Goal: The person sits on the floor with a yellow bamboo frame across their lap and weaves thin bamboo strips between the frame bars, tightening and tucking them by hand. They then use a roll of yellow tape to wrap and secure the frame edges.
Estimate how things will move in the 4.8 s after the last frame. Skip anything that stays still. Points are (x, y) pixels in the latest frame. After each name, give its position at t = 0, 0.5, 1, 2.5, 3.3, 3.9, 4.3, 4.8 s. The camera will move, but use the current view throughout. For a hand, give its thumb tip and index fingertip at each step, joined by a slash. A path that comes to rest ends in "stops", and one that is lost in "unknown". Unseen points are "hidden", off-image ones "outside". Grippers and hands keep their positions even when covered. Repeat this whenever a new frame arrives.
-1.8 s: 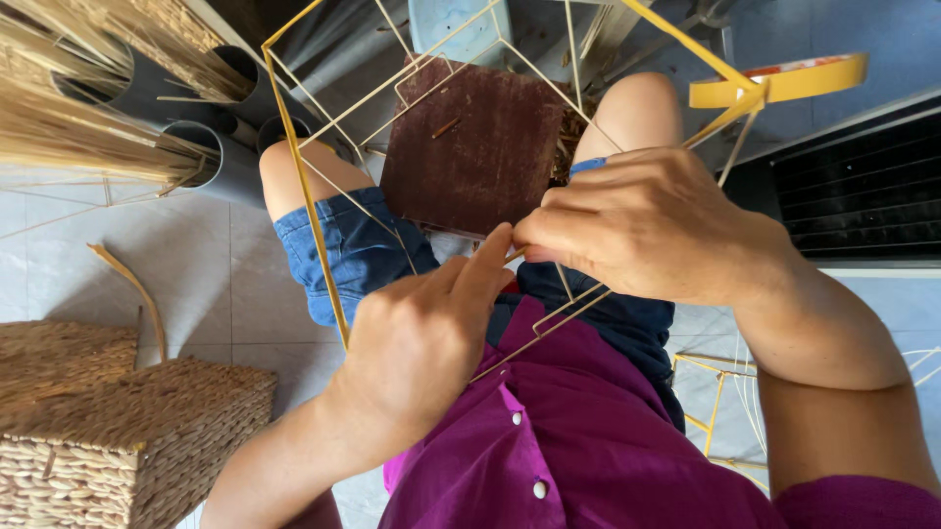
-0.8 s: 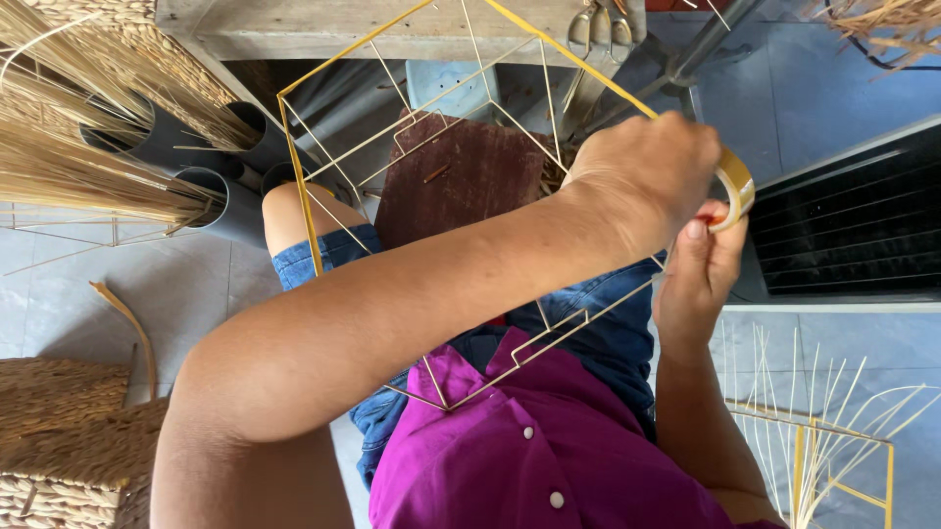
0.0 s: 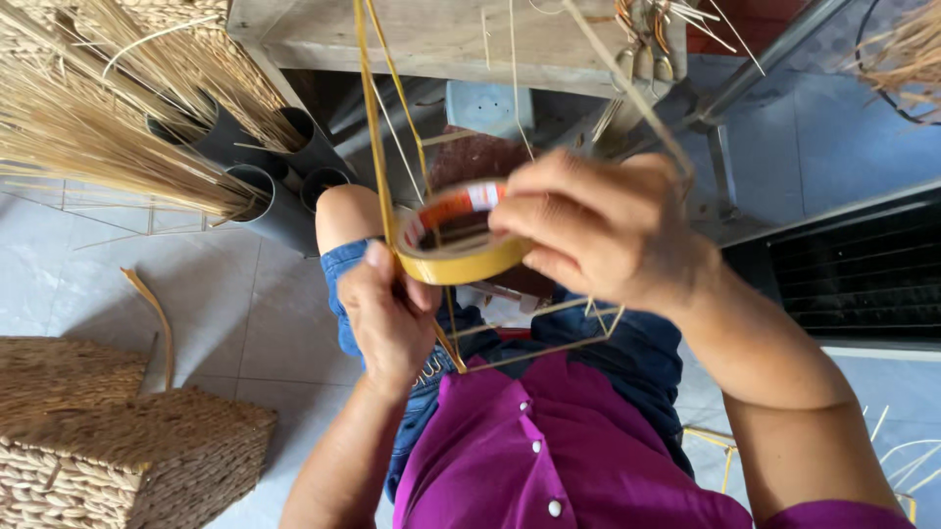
box-shaped wire frame with yellow edges: (507, 176) (510, 217) (521, 205) (524, 193) (502, 183) (536, 198) stops
roll of yellow tape: (462, 235) (545, 221) (765, 184) (658, 215) (666, 213) (463, 273) (461, 270) (426, 258)
left hand: (377, 237)/(416, 280) (461, 245)/(462, 223) (440, 279)/(436, 280) (530, 266)/(485, 277) (658, 200)/(648, 184) (381, 294)/(394, 308) (396, 297)/(378, 297) (430, 290)/(389, 284)
right hand: (507, 234)/(509, 212) (565, 237)/(581, 192) (703, 244)/(710, 185) (651, 225)/(680, 188) (623, 252)/(650, 206) (499, 290)/(480, 263) (476, 288)/(486, 256) (407, 276)/(382, 229)

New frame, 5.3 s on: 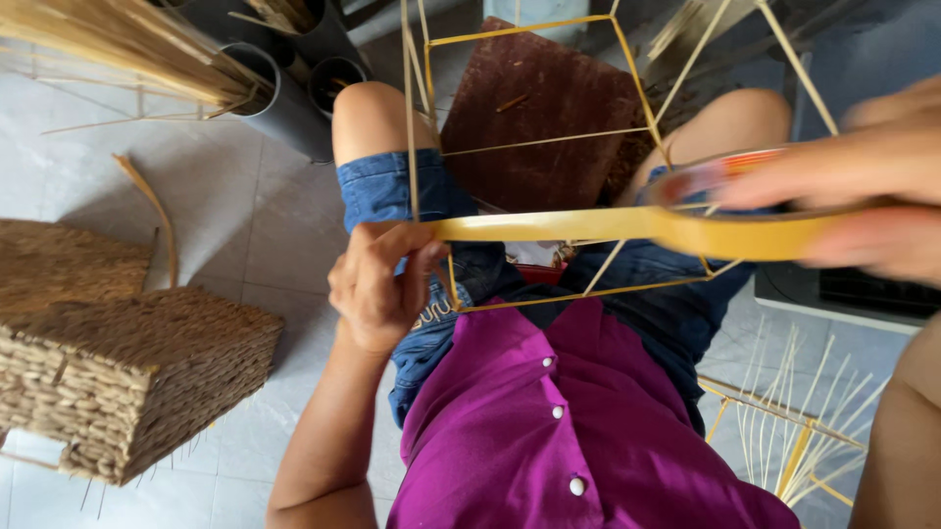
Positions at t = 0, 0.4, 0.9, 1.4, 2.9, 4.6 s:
box-shaped wire frame with yellow edges: (588, 147) (584, 156) (588, 158) (615, 144) (616, 130) (585, 125)
roll of yellow tape: (750, 206) outside (909, 181) (830, 160) (846, 282) hidden
left hand: (434, 232)/(416, 232) (405, 231)/(389, 235) (415, 232)/(388, 231) (497, 215)/(508, 183) (767, 365)/(754, 338) (350, 139)/(340, 132)
right hand: (708, 231)/(691, 183) (910, 217)/outside (885, 202)/(928, 171) (675, 220)/(678, 174) (795, 225)/(801, 155) unknown

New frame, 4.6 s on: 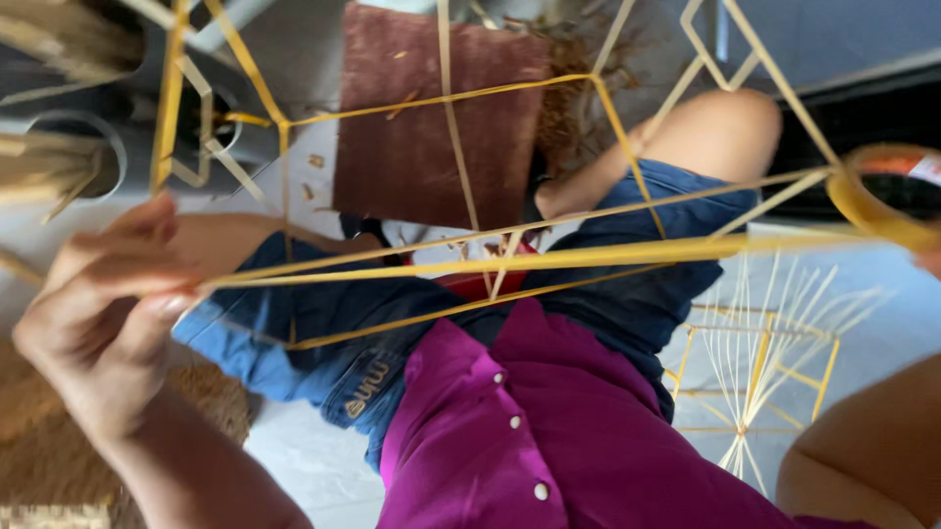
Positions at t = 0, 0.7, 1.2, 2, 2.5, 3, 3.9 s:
box-shaped wire frame with yellow edges: (478, 169) (460, 157) (491, 163) (490, 163) (473, 156) (465, 159) (539, 444)
roll of yellow tape: hidden (832, 146) (826, 155) (827, 155) (799, 145) (871, 188) (686, 377)
left hand: (196, 285)/(183, 274) (126, 281)/(155, 270) (178, 264)/(193, 256) (375, 224)/(362, 231) (717, 193)/(749, 151) (806, 218)/(839, 196) outside/(564, 488)

